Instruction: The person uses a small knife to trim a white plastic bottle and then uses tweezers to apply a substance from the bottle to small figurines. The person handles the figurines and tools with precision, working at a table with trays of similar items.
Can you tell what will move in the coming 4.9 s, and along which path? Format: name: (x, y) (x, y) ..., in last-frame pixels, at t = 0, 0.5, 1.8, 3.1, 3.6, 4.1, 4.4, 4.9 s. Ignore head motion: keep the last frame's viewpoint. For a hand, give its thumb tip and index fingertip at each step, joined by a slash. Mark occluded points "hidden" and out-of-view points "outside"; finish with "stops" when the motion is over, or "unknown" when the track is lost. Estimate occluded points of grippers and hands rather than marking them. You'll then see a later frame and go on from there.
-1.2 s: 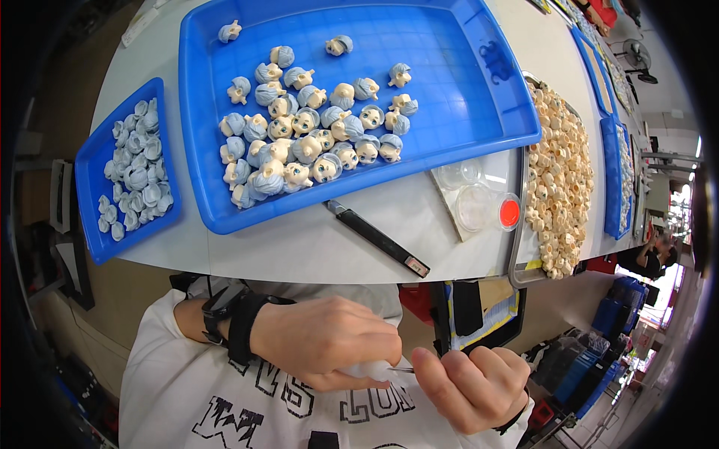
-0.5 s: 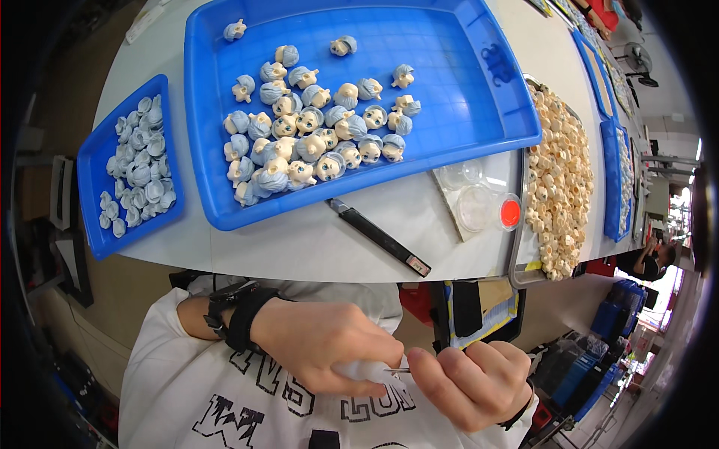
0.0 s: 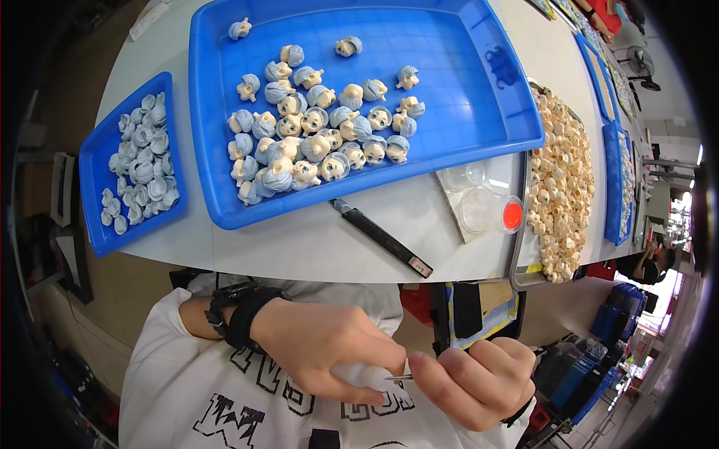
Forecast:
white plastic bottle: (359, 375) (388, 354) (373, 358) (372, 344) (389, 338) (383, 356) (381, 366) (371, 376)
small metal trimming tool: (406, 377) (431, 355) (413, 358) (428, 348) (432, 337) (421, 353) (416, 365) (411, 379)
left hand: (376, 405)/(383, 380) (399, 369)/(410, 332) (392, 383)/(390, 352) (393, 374)/(394, 330) (398, 359)/(408, 314) (396, 366)/(402, 332) (387, 382)/(399, 347) (382, 392)/(397, 363)
right hand: (436, 371)/(418, 353) (451, 350)/(448, 331) (437, 355)/(426, 339) (451, 348)/(440, 328) (452, 339)/(447, 315) (444, 358)/(431, 332) (439, 364)/(425, 347) (433, 366)/(420, 355)

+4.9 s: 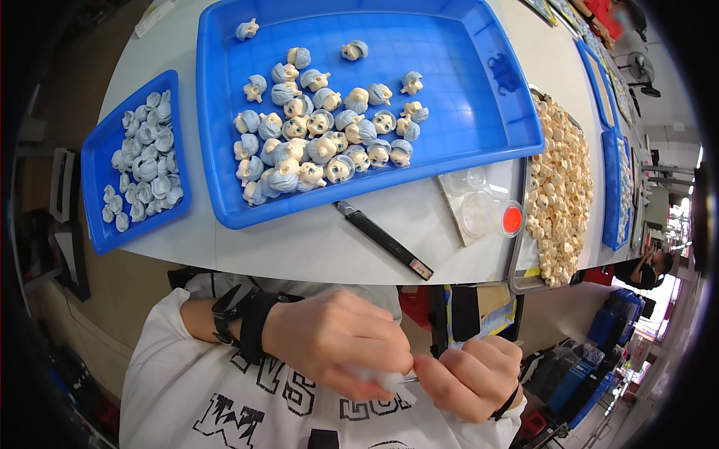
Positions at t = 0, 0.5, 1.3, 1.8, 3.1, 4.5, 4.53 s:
white plastic bottle: (373, 376) (379, 372) (393, 362) (385, 346) (377, 373) (388, 334) (390, 331)
small metal trimming tool: (412, 379) (427, 378) (428, 365) (414, 349) (436, 388) (422, 346) (421, 343)
left hand: (383, 392)/(398, 364) (396, 383)/(406, 349) (395, 345)/(399, 331) (394, 356)/(390, 320) (414, 367)/(389, 341) (400, 324)/(391, 316) (400, 322)/(391, 314)
right hand: (433, 367)/(421, 356) (441, 363)/(435, 352) (448, 355)/(446, 337) (447, 356)/(437, 328) (458, 366)/(450, 350) (444, 342)/(453, 314) (444, 342)/(453, 313)

